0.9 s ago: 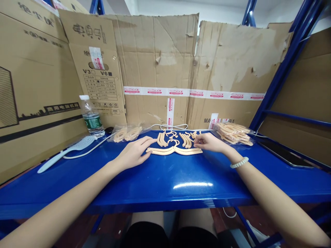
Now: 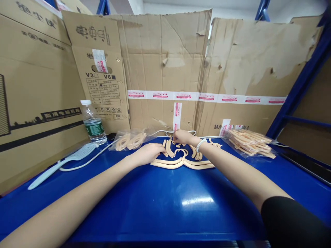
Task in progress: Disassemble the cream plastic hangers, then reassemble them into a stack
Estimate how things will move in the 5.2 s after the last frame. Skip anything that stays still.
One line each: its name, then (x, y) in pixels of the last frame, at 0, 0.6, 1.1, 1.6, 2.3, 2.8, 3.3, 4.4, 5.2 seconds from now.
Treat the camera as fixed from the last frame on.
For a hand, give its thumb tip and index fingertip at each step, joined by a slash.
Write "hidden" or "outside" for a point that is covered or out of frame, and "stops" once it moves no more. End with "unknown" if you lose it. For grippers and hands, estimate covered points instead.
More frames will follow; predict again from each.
cream plastic hanger arm: (164, 149) (159, 140) (173, 148) (170, 155) (165, 156) (164, 161) (166, 159) (164, 162) (165, 164)
cream plastic hanger hook: (174, 141) (180, 130) (195, 144) (193, 148) (189, 146) (188, 148) (189, 149) (189, 150) (187, 152)
left hand: (159, 153)/(166, 155) (159, 145)/(163, 147) (175, 153)/(176, 154) (178, 164)/(170, 156) (179, 163)/(173, 164) (182, 170)/(175, 168) (184, 170)/(174, 169) (181, 171)/(174, 170) (182, 174)/(173, 172)
right hand: (171, 141)/(171, 139) (184, 128)/(186, 132) (189, 149)/(194, 146) (190, 156)/(190, 154) (192, 151)/(193, 157) (191, 156)/(191, 158) (188, 164)/(187, 153) (183, 169)/(182, 165) (182, 171)/(183, 169)

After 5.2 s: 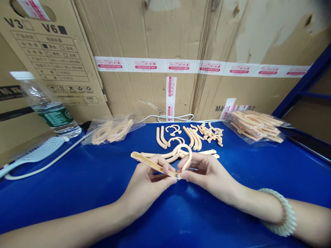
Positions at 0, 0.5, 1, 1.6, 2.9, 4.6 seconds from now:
cream plastic hanger arm: (154, 165) (154, 158) (153, 155) (151, 154) (158, 154) (155, 169)
cream plastic hanger hook: (186, 152) (188, 151) (172, 144) (170, 142) (169, 155) (177, 145)
cream plastic hanger arm: (190, 136) (190, 136) (190, 136) (194, 137) (188, 147) (198, 167)
left hand: (177, 178)/(165, 175) (180, 174)/(166, 169) (178, 169)/(166, 162) (176, 167)/(163, 158) (182, 176)/(174, 159) (149, 171)/(149, 170)
right hand: (178, 176)/(180, 170) (178, 175)/(180, 172) (189, 150)/(184, 144) (192, 133)/(190, 137) (184, 169)/(182, 158) (206, 166)/(206, 161)

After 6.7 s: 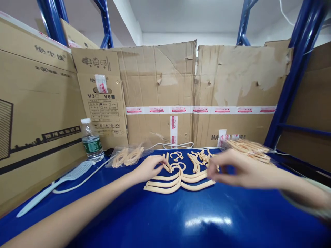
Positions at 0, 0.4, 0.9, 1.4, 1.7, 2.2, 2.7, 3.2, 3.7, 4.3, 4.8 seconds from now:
cream plastic hanger arm: (165, 163) (165, 163) (162, 159) (163, 162) (166, 171) (159, 183) (160, 187) (162, 193) (162, 190) (161, 180) (160, 179)
cream plastic hanger hook: (175, 156) (174, 156) (174, 145) (197, 158) (196, 169) (195, 166) (186, 170) (188, 170) (190, 172) (185, 169) (185, 168)
left hand: (162, 166)/(168, 167) (163, 168)/(168, 171) (164, 161)/(166, 165) (164, 162)/(165, 165) (173, 172)/(165, 160) (176, 180)/(169, 183) (177, 183)/(171, 184) (176, 185)/(172, 189) (179, 188)/(172, 189) (182, 187)/(177, 184) (181, 184)/(177, 183)

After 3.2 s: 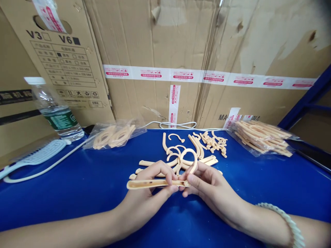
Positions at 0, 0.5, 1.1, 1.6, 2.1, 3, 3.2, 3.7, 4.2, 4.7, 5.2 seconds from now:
cream plastic hanger arm: (155, 183) (156, 179) (154, 168) (153, 167) (153, 165) (149, 164) (149, 164) (150, 165) (148, 163) (152, 157) (155, 152)
cream plastic hanger hook: (191, 158) (194, 161) (188, 156) (187, 154) (182, 154) (173, 159) (172, 163) (173, 168) (166, 166) (179, 144) (182, 138)
cream plastic hanger arm: (195, 145) (195, 145) (195, 145) (195, 144) (195, 140) (198, 149) (204, 153) (201, 158) (198, 166) (203, 161) (201, 164)
left hand: (176, 182)/(169, 188) (179, 186)/(169, 188) (184, 186)/(177, 180) (184, 182)/(177, 178) (182, 181)/(177, 175) (181, 184)/(177, 175) (181, 188)/(177, 178) (180, 189)/(176, 182) (177, 185)/(174, 180) (178, 173)/(173, 170) (145, 145)/(144, 142)
right hand: (186, 176)/(188, 179) (184, 179)/(189, 184) (192, 162)/(188, 165) (195, 155)/(193, 155) (201, 135)/(197, 137) (189, 176)/(186, 158) (188, 177)/(185, 162) (186, 187)/(185, 176) (181, 191)/(182, 181) (194, 176)/(194, 166) (216, 167)/(214, 165)

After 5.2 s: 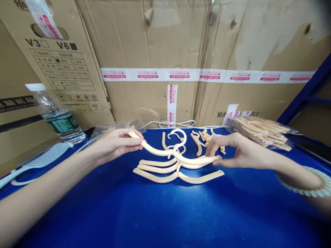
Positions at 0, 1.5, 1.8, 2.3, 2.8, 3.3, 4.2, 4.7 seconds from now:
cream plastic hanger arm: (156, 179) (156, 179) (156, 179) (160, 168) stops
cream plastic hanger arm: (201, 180) (201, 180) (201, 180) (198, 166) stops
cream plastic hanger arm: (154, 151) (158, 174) stops
cream plastic hanger hook: (180, 136) (177, 151) (178, 151) (177, 151) (175, 150) stops
cream plastic hanger arm: (200, 161) (200, 171) (201, 172) (200, 172) (197, 170) (197, 171) stops
cream plastic hanger arm: (164, 143) (164, 143) (164, 143) (164, 143) (164, 143) (164, 143) (163, 140) (155, 126)
cream plastic hanger hook: (175, 134) (175, 134) (175, 134) (175, 134) (175, 134) (175, 134) (174, 135) (176, 122)
left hand: (144, 144)/(143, 142) (146, 172)/(145, 171) (145, 172)/(151, 156) (146, 171)/(156, 161) (144, 169)/(154, 161) (144, 171)/(153, 159) (166, 136)/(164, 132) (163, 133)/(161, 127)
right hand: (213, 163)/(211, 161) (218, 164)/(220, 160) (221, 169)/(211, 154) (215, 169)/(211, 161) (211, 166)/(208, 161) (211, 169)/(208, 160) (176, 136)/(179, 134) (178, 126)/(180, 127)

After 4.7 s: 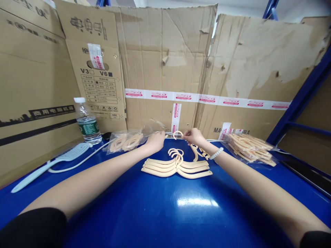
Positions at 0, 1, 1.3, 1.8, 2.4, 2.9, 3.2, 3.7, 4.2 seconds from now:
cream plastic hanger arm: (162, 135) (165, 160) (167, 163) (168, 167) (165, 168) (164, 165) (159, 162) stops
cream plastic hanger hook: (178, 134) (188, 153) (187, 155) (189, 155) (189, 158) (181, 161) (173, 155) stops
left hand: (167, 141)/(166, 136) (162, 160)/(158, 157) (164, 165)/(161, 161) (166, 170)/(165, 166) (175, 173)/(171, 171) (180, 180)/(172, 174) (176, 174)/(166, 169) stops
right hand: (180, 137)/(182, 138) (185, 166)/(183, 167) (184, 167)/(184, 170) (185, 167)/(188, 172) (183, 170)/(186, 173) (182, 171)/(182, 171) (197, 154)/(193, 157) (195, 154)/(192, 156) (198, 149)/(195, 148)

